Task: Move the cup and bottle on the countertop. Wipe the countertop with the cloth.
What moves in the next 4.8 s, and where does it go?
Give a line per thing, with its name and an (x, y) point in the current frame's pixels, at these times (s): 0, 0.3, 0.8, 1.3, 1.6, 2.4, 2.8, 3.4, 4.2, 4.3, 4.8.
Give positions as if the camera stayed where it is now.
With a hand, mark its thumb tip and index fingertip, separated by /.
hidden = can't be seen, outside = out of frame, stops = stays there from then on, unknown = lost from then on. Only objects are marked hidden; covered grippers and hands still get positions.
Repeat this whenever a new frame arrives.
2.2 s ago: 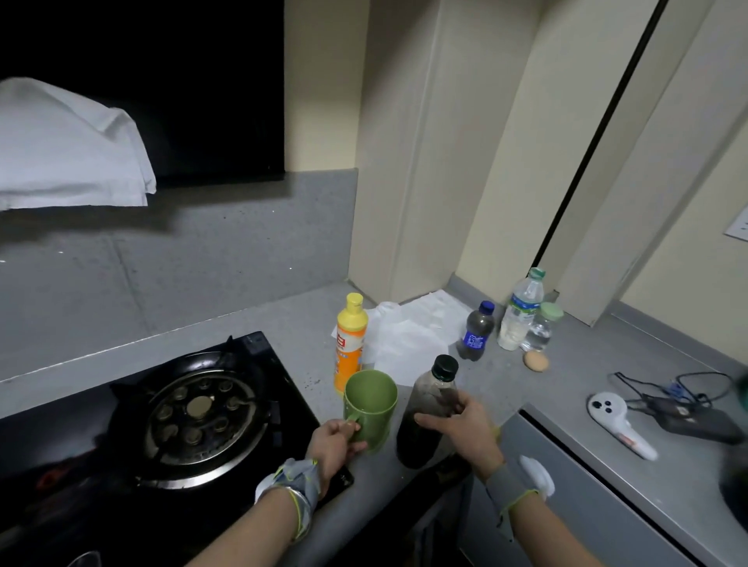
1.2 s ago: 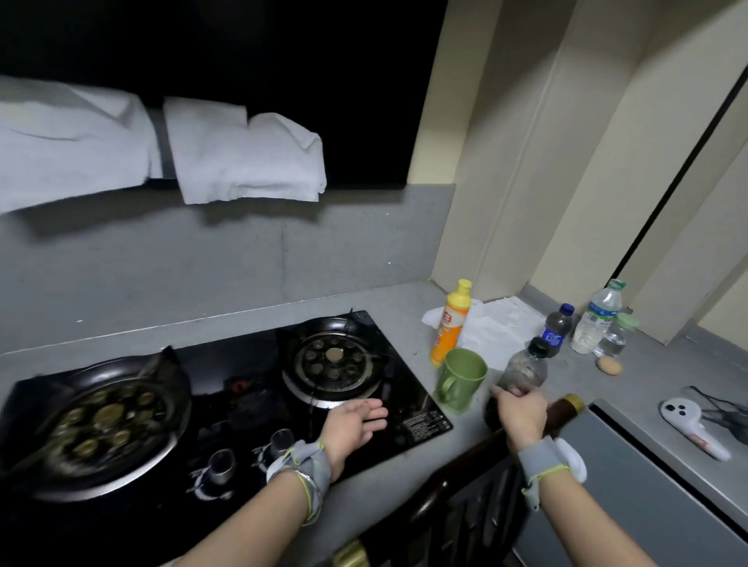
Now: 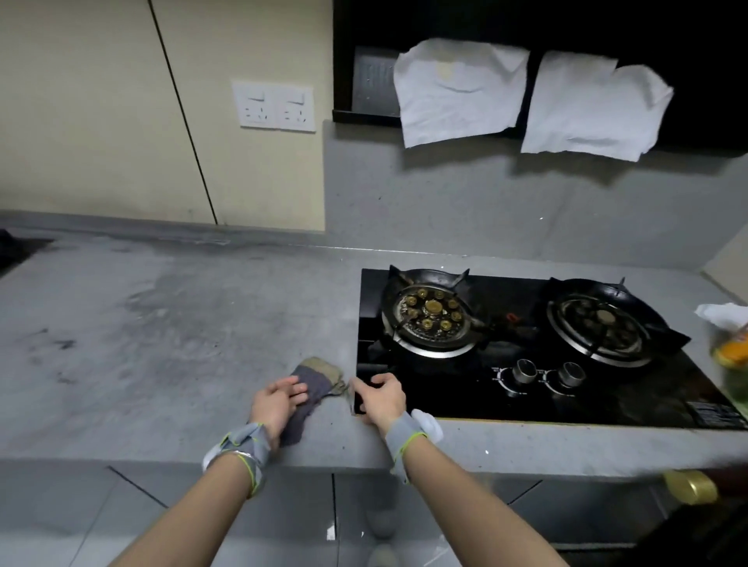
purple-grey cloth: (309, 393) (289, 397) (297, 329) (370, 222) (394, 245) (369, 229) (345, 241) (324, 289) (287, 397) (289, 393) (301, 324)
left hand: (287, 386)/(303, 380) (251, 388)/(262, 383) (255, 326)/(268, 329) (282, 295)/(271, 278) (284, 305)/(271, 281) (283, 313)/(271, 281) (280, 314)/(270, 280) (247, 324)/(245, 337) (222, 398)/(228, 374) (220, 391)/(224, 376) (258, 331)/(257, 319)
right hand: (350, 376)/(367, 380) (301, 379)/(333, 381) (302, 326)/(318, 313) (394, 222)/(397, 226) (422, 236)/(446, 243) (369, 246)/(378, 248) (328, 273)/(344, 257) (318, 326)/(331, 309) (297, 420)/(316, 394) (301, 412)/(316, 392) (312, 353)/(321, 341)

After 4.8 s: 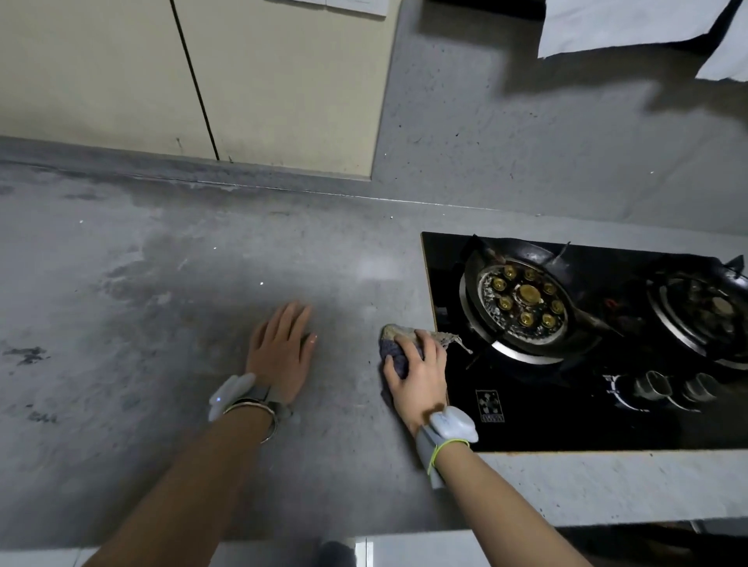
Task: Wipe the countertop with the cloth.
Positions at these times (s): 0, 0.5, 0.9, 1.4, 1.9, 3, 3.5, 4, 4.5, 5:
purple-grey cloth: (406, 350) (390, 245) (377, 204) (380, 216) (381, 271) (385, 427) (380, 363) (370, 261) (357, 200) (355, 220)
left hand: (312, 333)/(303, 311) (315, 260)/(308, 236) (315, 265)/(306, 240) (316, 268)/(307, 242) (297, 314)/(293, 291) (263, 399)/(268, 370) (284, 310)/(285, 288) (297, 263)/(293, 241) (297, 261)/(291, 230) (297, 265)/(294, 246)
right hand: (389, 363)/(397, 344) (374, 249)/(384, 239) (364, 204)/(372, 198) (366, 221)/(372, 206) (367, 281)/(370, 263) (366, 438)/(375, 408) (363, 374)/(370, 355) (357, 268)/(363, 253) (345, 201)/(351, 192) (343, 225)/(346, 209)

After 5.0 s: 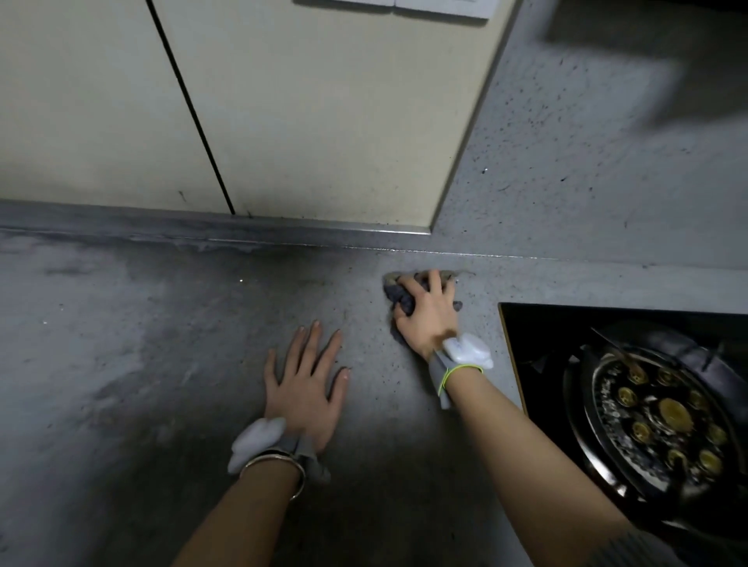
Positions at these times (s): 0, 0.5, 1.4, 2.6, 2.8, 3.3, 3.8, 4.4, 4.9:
purple-grey cloth: (413, 291) (423, 396) outside (374, 258) (374, 256) (378, 325) (383, 529) outside (357, 442)
left hand: (341, 367)/(334, 332) (307, 399)/(306, 368) outside/(215, 524) (249, 368)/(255, 320) (249, 364)/(254, 320) (266, 362)/(257, 319) outside outside/(159, 566) (204, 452)/(204, 403)
right hand: (398, 300)/(399, 274) (404, 415)/(403, 377) outside (359, 265)/(364, 246) (357, 262)/(363, 243) (359, 343)/(359, 310) (357, 566)/(359, 506) outside (336, 450)/(346, 413)

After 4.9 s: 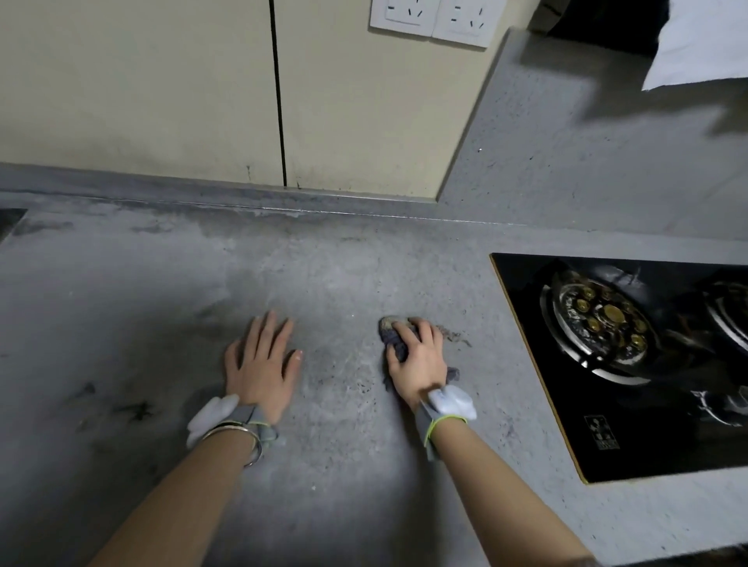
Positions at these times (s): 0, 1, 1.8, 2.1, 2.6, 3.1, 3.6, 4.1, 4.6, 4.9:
purple-grey cloth: (406, 338) (374, 225) (396, 383) (404, 472) (386, 423) (364, 289) (350, 221) (350, 238) (357, 332) (363, 428)
left hand: (294, 349)/(287, 317) (301, 320)/(286, 296) (276, 383)/(270, 360) (246, 455)/(259, 415) (258, 389)/(261, 371) (270, 289)/(262, 260) (271, 280)/(260, 255) (271, 289)/(261, 258) (234, 359)/(246, 335) (171, 473)/(192, 462)
right hand: (392, 343)/(395, 321) (364, 231)/(363, 218) (379, 402)/(375, 366) (382, 501)/(380, 459) (366, 441)/(370, 409) (349, 297)/(354, 277) (337, 224)/(341, 211) (338, 243)/(337, 228) (342, 348)/(339, 320) (343, 449)/(341, 410)

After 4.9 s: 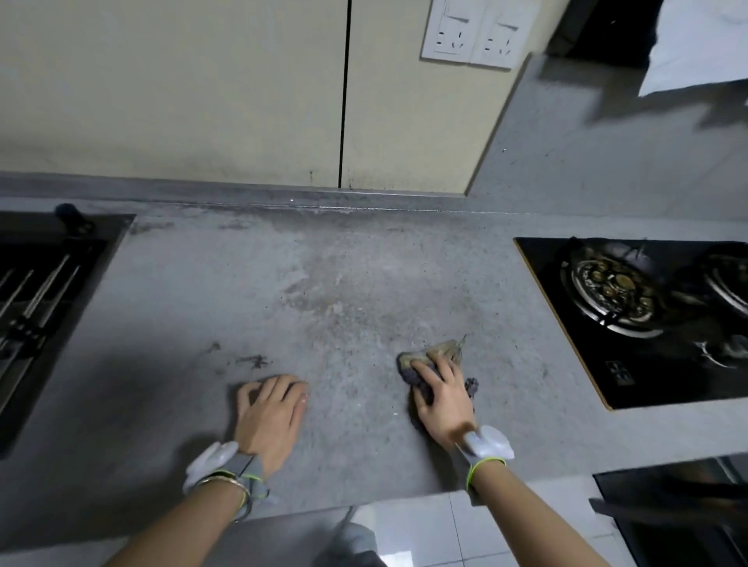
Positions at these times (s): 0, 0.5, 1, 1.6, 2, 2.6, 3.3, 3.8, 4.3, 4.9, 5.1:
purple-grey cloth: (431, 369) (441, 426) (407, 336) (376, 232) (366, 214) (377, 275) (390, 409) (373, 381) (348, 259) (339, 211) (339, 221)
left hand: (301, 395)/(305, 395) (310, 403)/(311, 377) (306, 326)/(303, 304) (305, 272)/(295, 248) (304, 271)/(294, 245) (299, 289)/(286, 275) (245, 376)/(254, 345) (249, 349)/(255, 346) (262, 274)/(253, 250) (264, 271)/(258, 271) (261, 268)/(256, 259)
right hand: (417, 385)/(411, 357) (424, 440)/(422, 412) (394, 343)/(396, 323) (366, 235)/(367, 222) (358, 217)/(359, 205) (366, 288)/(363, 268) (375, 436)/(373, 405) (356, 395)/(358, 370) (336, 263)/(338, 247) (329, 216)/(331, 203) (329, 226)/(330, 213)

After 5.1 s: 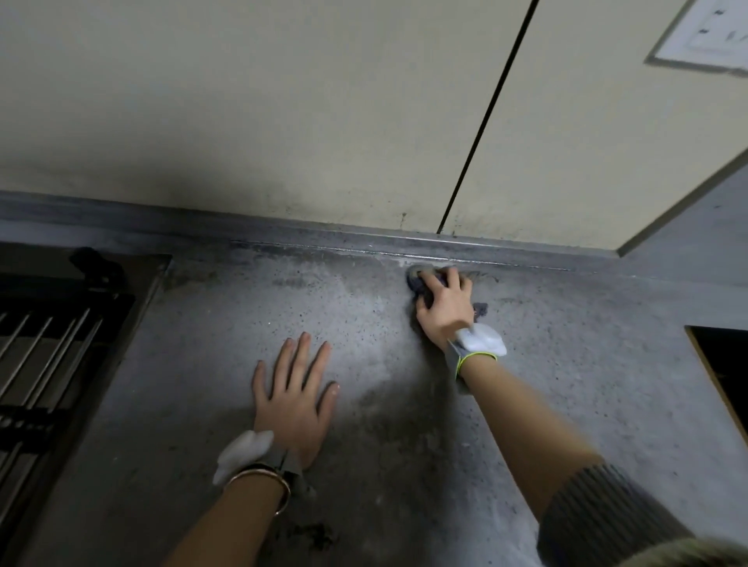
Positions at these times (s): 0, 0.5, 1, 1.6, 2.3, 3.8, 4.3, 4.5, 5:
purple-grey cloth: (436, 285) (446, 425) outside outside (412, 331) outside outside outside (370, 434)
left hand: (333, 376)/(322, 342) (300, 469)/(304, 410) outside outside (305, 367)/(303, 328) outside outside outside (210, 472)/(239, 396)
right hand: (422, 293)/(423, 269) (422, 440)/(420, 398) outside outside (394, 335)/(399, 311) outside/(378, 526) outside outside (347, 442)/(353, 406)

